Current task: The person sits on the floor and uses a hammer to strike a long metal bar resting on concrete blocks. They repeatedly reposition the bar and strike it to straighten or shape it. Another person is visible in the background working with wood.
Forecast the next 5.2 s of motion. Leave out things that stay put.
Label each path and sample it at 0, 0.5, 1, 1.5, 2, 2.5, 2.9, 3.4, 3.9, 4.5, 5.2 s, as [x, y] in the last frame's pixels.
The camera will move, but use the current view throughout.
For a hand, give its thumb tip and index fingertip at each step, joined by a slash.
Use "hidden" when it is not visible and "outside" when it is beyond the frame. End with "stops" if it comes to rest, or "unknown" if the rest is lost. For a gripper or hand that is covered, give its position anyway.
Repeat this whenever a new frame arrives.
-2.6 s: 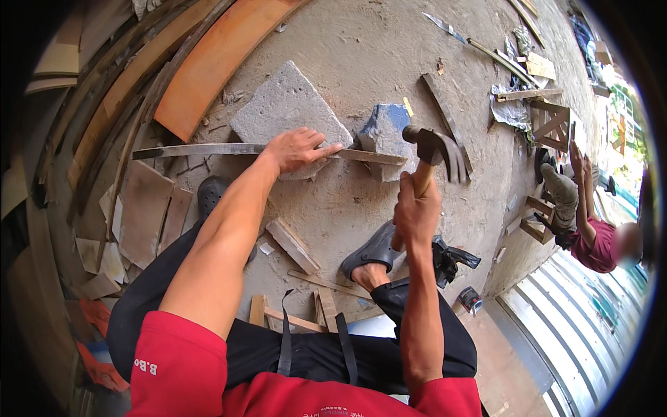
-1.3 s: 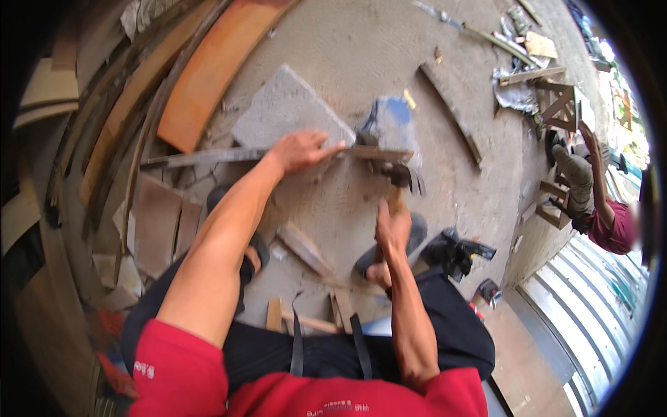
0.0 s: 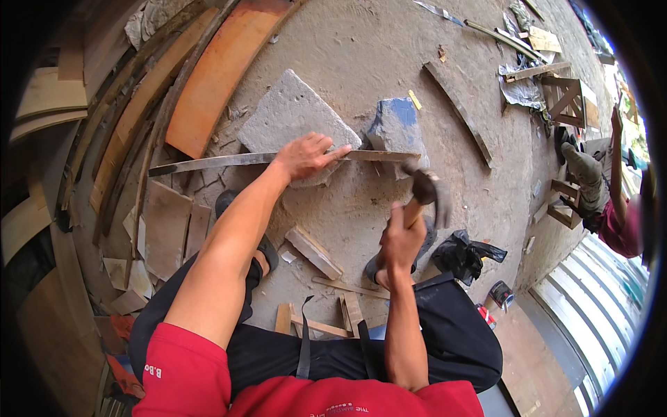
claw hammer with wooden handle: [418, 202] [397, 195] [400, 199] [394, 206] [373, 220] [380, 210] [402, 204] [378, 210] [387, 230] [401, 215] [401, 168]
left hand: [328, 159]/[352, 148] [332, 161]/[354, 148] [330, 155]/[351, 142] [330, 158]/[352, 146] [334, 161]/[355, 147] [339, 159]/[359, 147] [332, 159]/[353, 150] [331, 160]/[353, 152] [335, 142]/[343, 127] [333, 159]/[344, 143] [342, 162]/[344, 144]
right hand: [396, 205]/[393, 217] [382, 203]/[382, 216] [388, 208]/[391, 210] [377, 206]/[380, 205] [364, 231]/[372, 229] [372, 221]/[375, 221] [379, 205]/[383, 212] [367, 219]/[372, 218] [375, 235]/[378, 236] [386, 222]/[386, 230] [394, 189]/[401, 187]

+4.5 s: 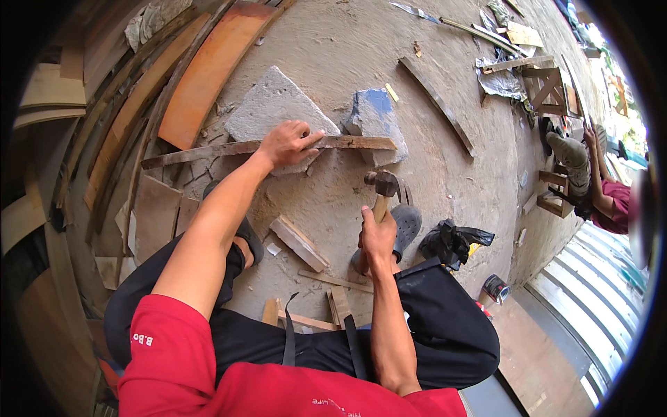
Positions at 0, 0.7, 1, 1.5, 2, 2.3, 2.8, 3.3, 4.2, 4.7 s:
claw hammer with wooden handle: [381, 201] [376, 151] [385, 114] [381, 130] [382, 112] [384, 86] [384, 141] [406, 154] [384, 187] [363, 193]
left hand: [313, 150]/[323, 134] [321, 153]/[323, 135] [322, 151]/[323, 134] [322, 153]/[325, 135] [328, 152]/[329, 118] [324, 157]/[328, 122] [322, 161]/[331, 125] [321, 146]/[323, 125] [329, 152]/[334, 130] [328, 153]/[334, 134]
right hand: [366, 208]/[368, 217] [369, 170]/[377, 170] [370, 131]/[379, 133] [372, 153]/[380, 145] [373, 129]/[380, 130] [375, 106]/[381, 107] [390, 158]/[391, 156] [391, 171]/[396, 172] [369, 195]/[375, 198] [355, 203]/[364, 203]

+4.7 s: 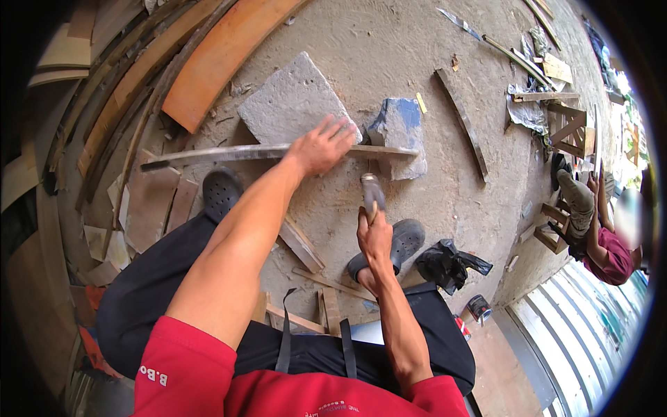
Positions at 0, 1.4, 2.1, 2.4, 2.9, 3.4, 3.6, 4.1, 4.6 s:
claw hammer with wooden handle: [373, 202] [381, 217] [374, 225] [365, 198] [378, 204] [373, 208] [369, 206] [398, 214] [410, 196]
long narrow grey-brown bar: [277, 151] [276, 142] [278, 149] [280, 142] [276, 143] [284, 143] [288, 138] [291, 126] [277, 130]
left hand: [343, 155]/[353, 136] [346, 156]/[355, 129] [346, 156]/[355, 130] [350, 156]/[358, 129] [345, 153]/[354, 128] [345, 152]/[356, 126] [343, 145]/[354, 119] [330, 139]/[339, 105] [331, 143]/[346, 110]
right hand: [363, 212]/[371, 213] [368, 219]/[368, 223] [365, 228]/[368, 228] [357, 211]/[360, 210] [368, 202]/[369, 205] [356, 205]/[360, 202] [358, 207]/[361, 208] [383, 215]/[383, 215] [388, 183]/[389, 183]

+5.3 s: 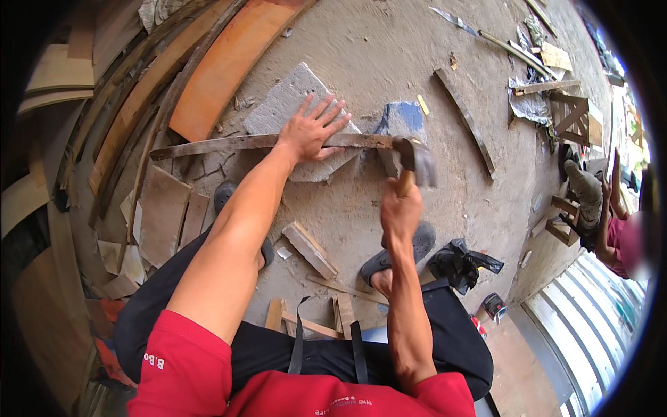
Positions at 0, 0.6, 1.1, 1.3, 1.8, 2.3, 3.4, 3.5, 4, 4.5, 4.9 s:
claw hammer with wooden handle: [407, 175] [371, 195] [388, 198] [405, 216] [411, 246] [402, 230] [377, 197] [383, 194] [420, 166] [418, 170] [407, 193]
long narrow grey-brown bar: [281, 141] [282, 142] [280, 140] [284, 140] [284, 155] [287, 146] stops
left hand: [339, 148]/[349, 114] [334, 151]/[346, 115] [339, 150]/[350, 120] [340, 149]/[348, 124] [331, 164]/[340, 151] [346, 154]/[350, 128] [348, 135]/[344, 106] stops
right hand: [393, 180]/[395, 185] [363, 201]/[372, 198] [376, 200]/[379, 204] [397, 221]/[391, 232] [408, 247]/[397, 261] [399, 236]/[387, 243] [371, 199]/[367, 210] [378, 199]/[371, 216] [428, 165]/[407, 183] [416, 172]/[402, 188] [419, 193]/[394, 199]

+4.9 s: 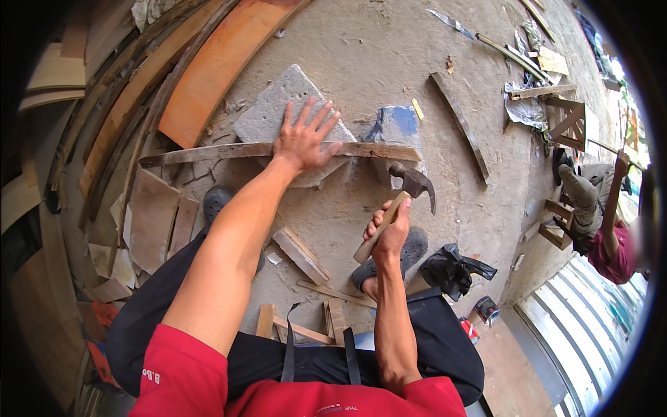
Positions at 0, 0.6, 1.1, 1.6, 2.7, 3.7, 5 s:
claw hammer with wooden handle: [401, 201] [405, 203] [382, 184] [395, 191] [375, 174] [417, 237] [405, 157]
long narrow grey-brown bar: [277, 149] [277, 150] [278, 148] [278, 147] [275, 148] [278, 158] [278, 166]
left hand: [339, 143]/[338, 113] [339, 143]/[338, 113] [338, 142]/[337, 112] [338, 143]/[337, 114] [341, 144]/[339, 114] [319, 176]/[330, 162] [337, 172]/[346, 144]
right hand: [413, 201]/[387, 207] [408, 205]/[386, 203] [379, 187]/[365, 197] [385, 189]/[364, 196] [372, 172]/[367, 186] [404, 249]/[406, 250] [430, 171]/[426, 159]

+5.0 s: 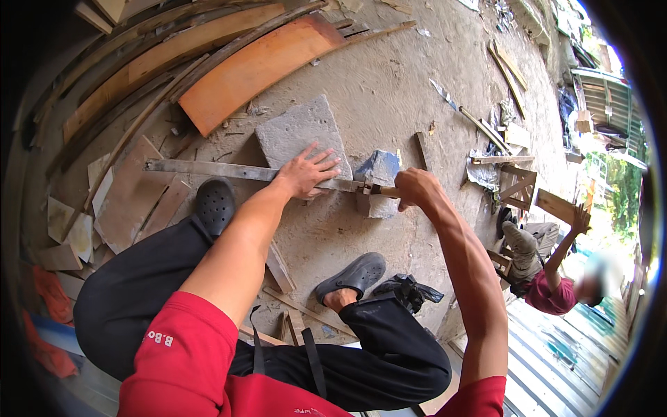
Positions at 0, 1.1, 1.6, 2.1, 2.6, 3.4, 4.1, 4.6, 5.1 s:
claw hammer with wooden handle: [388, 192] [375, 188] [365, 187] [404, 211] [436, 272] [308, 284] [316, 266] [355, 288] [364, 296]
long narrow grey-brown bar: [275, 175] hidden [271, 170] [274, 167] [285, 152] [288, 185] stops
right hand: [405, 205]/[403, 196] [390, 198]/[396, 198] [384, 203]/[388, 203] [420, 230]/[414, 218] [442, 302]/[445, 292] [348, 296]/[342, 288] [338, 275]/[341, 258] [382, 296]/[380, 290] [389, 306]/[383, 298]

